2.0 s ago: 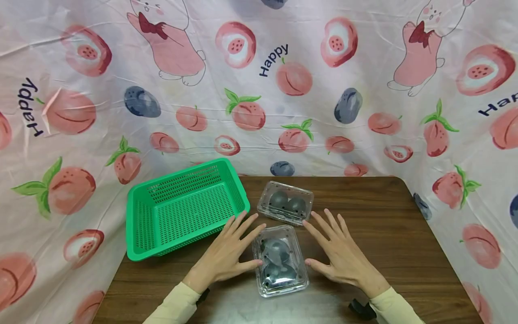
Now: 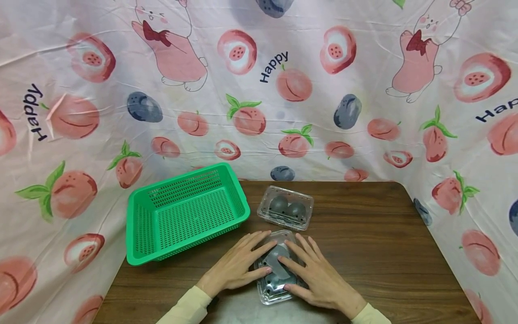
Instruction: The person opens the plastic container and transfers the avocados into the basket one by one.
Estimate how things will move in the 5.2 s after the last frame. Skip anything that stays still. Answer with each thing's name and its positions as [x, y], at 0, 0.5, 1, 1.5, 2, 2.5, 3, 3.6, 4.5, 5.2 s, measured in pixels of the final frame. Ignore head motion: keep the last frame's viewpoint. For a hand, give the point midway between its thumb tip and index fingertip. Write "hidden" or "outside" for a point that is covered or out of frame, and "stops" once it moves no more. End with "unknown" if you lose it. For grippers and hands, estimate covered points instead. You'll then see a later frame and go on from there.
left hand: [265, 253] [261, 258] [260, 263] [263, 264] [268, 261] [269, 261] [269, 261] [270, 260] [270, 256] [270, 254]
right hand: [271, 271] [281, 262] [290, 247] [293, 238] [280, 258] [279, 267] [281, 267] [282, 264] stops

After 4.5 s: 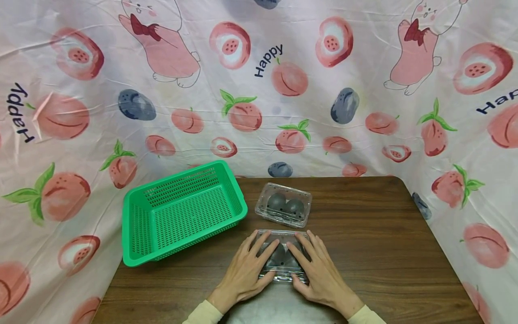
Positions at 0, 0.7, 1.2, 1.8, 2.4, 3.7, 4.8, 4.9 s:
left hand: [268, 253] [269, 252] [269, 251] [268, 251] [269, 252] [261, 239] [263, 220] [264, 219]
right hand: [281, 258] [282, 258] [282, 257] [282, 257] [283, 251] [303, 235] [299, 254] [298, 257]

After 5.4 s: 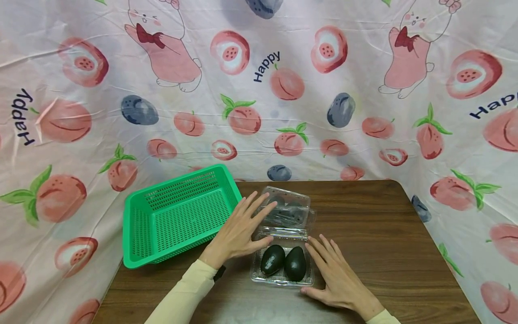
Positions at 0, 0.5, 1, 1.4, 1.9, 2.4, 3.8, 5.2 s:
left hand: [266, 220] [267, 215] [266, 210] [266, 206] unknown

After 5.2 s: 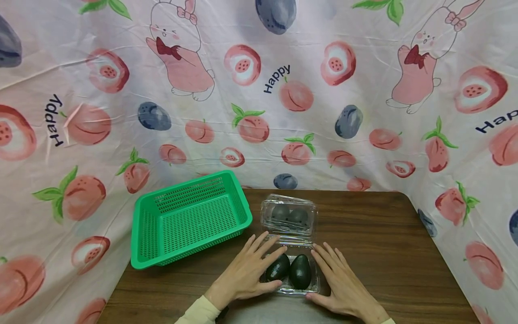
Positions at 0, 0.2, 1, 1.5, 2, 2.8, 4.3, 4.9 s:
dark green avocado: [278, 269] [278, 269] [278, 269] [278, 269] [279, 267] [280, 267] [278, 263] [277, 257]

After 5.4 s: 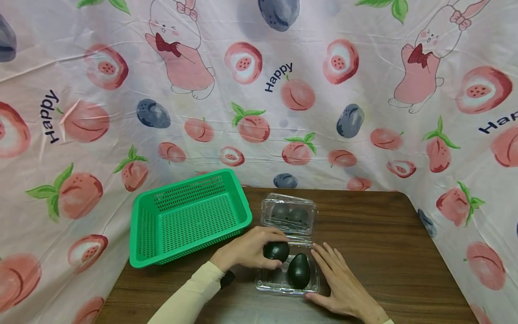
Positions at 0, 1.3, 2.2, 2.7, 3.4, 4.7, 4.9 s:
dark green avocado: [276, 251] [259, 227] [237, 211] [225, 204] [220, 192] [214, 192] [214, 194]
left hand: [277, 251] [260, 227] [236, 210] [224, 202] [219, 190] [212, 189] [213, 190]

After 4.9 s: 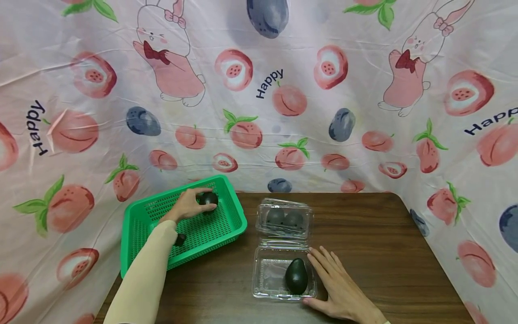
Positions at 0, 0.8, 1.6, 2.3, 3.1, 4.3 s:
left hand: [206, 197] [208, 200] [211, 203] [211, 202] [212, 195] [215, 190]

